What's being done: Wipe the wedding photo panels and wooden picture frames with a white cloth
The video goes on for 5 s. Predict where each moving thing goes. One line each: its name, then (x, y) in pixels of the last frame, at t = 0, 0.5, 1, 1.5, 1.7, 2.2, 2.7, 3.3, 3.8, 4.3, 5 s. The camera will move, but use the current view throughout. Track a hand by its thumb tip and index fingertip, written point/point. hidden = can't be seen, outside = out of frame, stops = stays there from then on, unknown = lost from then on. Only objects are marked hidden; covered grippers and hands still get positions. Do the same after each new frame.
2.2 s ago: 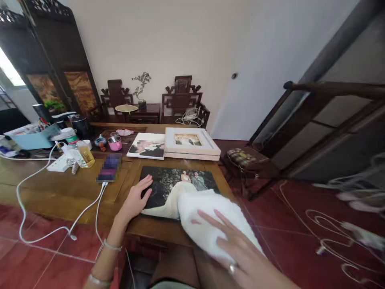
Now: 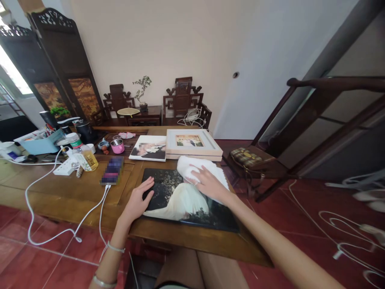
white cloth: (202, 173) (203, 223) (196, 172) (195, 219) (192, 188) (189, 191) (181, 178) (182, 220) (185, 173) (172, 215) (161, 174)
right hand: (192, 180)/(189, 180) (203, 257)/(195, 261) (186, 177)/(182, 177) (197, 250)/(187, 252) (186, 203)/(179, 202) (180, 208)/(173, 208) (172, 187)/(168, 186) (178, 255)/(166, 249) (174, 180)/(169, 178) (176, 251)/(163, 250) (148, 169)/(146, 168)

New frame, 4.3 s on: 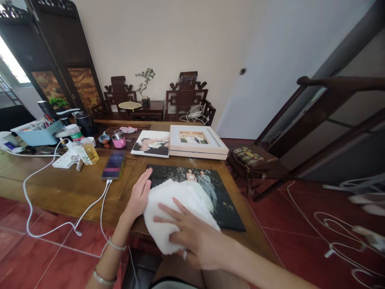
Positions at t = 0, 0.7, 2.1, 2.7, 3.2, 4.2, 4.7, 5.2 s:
white cloth: (179, 214) (166, 170) (220, 177) (231, 232) (221, 175) (219, 176) (221, 228) (216, 173)
left hand: (149, 180)/(154, 170) (156, 186)/(162, 179) stops
right hand: (183, 252)/(170, 251) (153, 164)/(151, 163) (213, 181)/(207, 177) (234, 268)/(233, 274) (214, 174)/(210, 172) (209, 178)/(206, 178) (223, 260)/(222, 268) (204, 173)/(200, 176)

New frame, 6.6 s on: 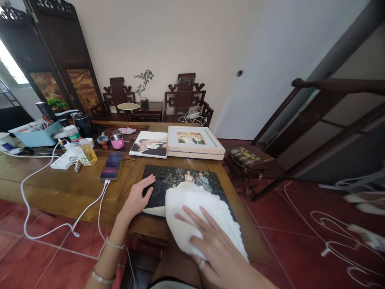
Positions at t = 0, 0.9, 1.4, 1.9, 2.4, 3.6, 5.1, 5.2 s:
white cloth: (202, 219) (198, 215) (193, 172) (194, 218) (190, 172) (183, 170) (179, 211) (182, 201)
left hand: (154, 188)/(159, 180) (153, 188)/(159, 180) (153, 188)/(159, 180) (152, 187)/(158, 180) (153, 188)/(159, 180) (153, 188)/(158, 181) (149, 183)/(153, 175) (150, 183)/(155, 176)
right hand: (201, 254)/(192, 257) (194, 243)/(183, 245) (183, 174)/(179, 174) (191, 249)/(180, 250) (180, 178)/(175, 178) (172, 175)/(167, 175) (180, 242)/(172, 243) (181, 223)/(176, 225)

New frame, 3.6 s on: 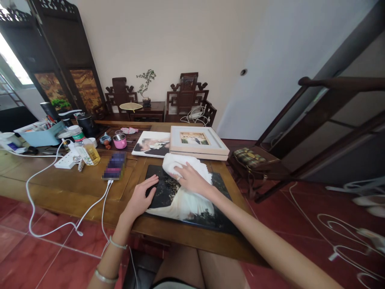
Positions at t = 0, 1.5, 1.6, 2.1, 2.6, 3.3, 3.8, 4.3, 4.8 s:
white cloth: (186, 170) (183, 212) (186, 201) (167, 172) (217, 178) (219, 177) (236, 225) (221, 177) (232, 231)
left hand: (156, 188)/(161, 181) (152, 183)/(156, 175) (153, 183)/(158, 176) stops
right hand: (176, 175)/(171, 175) (184, 243)/(177, 244) (185, 224)/(181, 226) (150, 165)/(148, 164) (208, 175)/(204, 172) (212, 177)/(207, 174) (233, 251)/(232, 256) (213, 177)/(208, 175) (230, 261)/(229, 267)

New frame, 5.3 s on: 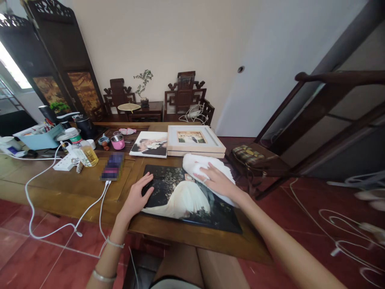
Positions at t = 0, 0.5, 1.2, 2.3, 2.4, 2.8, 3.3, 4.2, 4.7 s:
white cloth: (209, 173) (211, 226) (206, 191) (185, 208) (186, 186) (176, 186) (181, 172) (217, 185) (175, 206)
left hand: (153, 187)/(156, 177) (152, 187)/(155, 177) (152, 187)/(155, 177) (152, 187)/(154, 177) (152, 187)/(154, 177) (147, 182)/(151, 173) (145, 181)/(146, 171) (149, 182)/(152, 172) (114, 169)/(135, 159)
right hand: (199, 176)/(194, 177) (210, 256)/(205, 264) (197, 206)/(190, 207) (182, 233)/(176, 233) (178, 200)/(174, 200) (163, 203)/(158, 200) (167, 176)/(164, 175) (198, 190)/(194, 188) (156, 235)/(154, 231)

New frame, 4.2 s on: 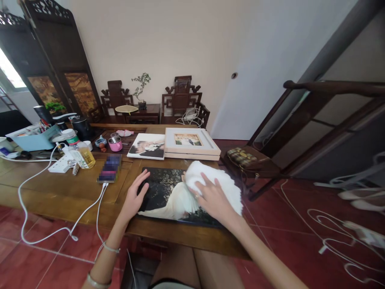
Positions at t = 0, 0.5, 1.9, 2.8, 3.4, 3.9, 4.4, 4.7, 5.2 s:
white cloth: (214, 186) (174, 207) hidden (212, 196) (204, 178) (213, 203) (211, 197) (218, 216) (206, 184)
left hand: (148, 184)/(151, 174) (116, 171)/(136, 161) (141, 190)/(144, 189) (150, 185)/(142, 178) (152, 191)/(154, 180) (150, 190)/(153, 179) stops
right hand: (196, 191)/(192, 190) (157, 237)/(154, 232) unknown

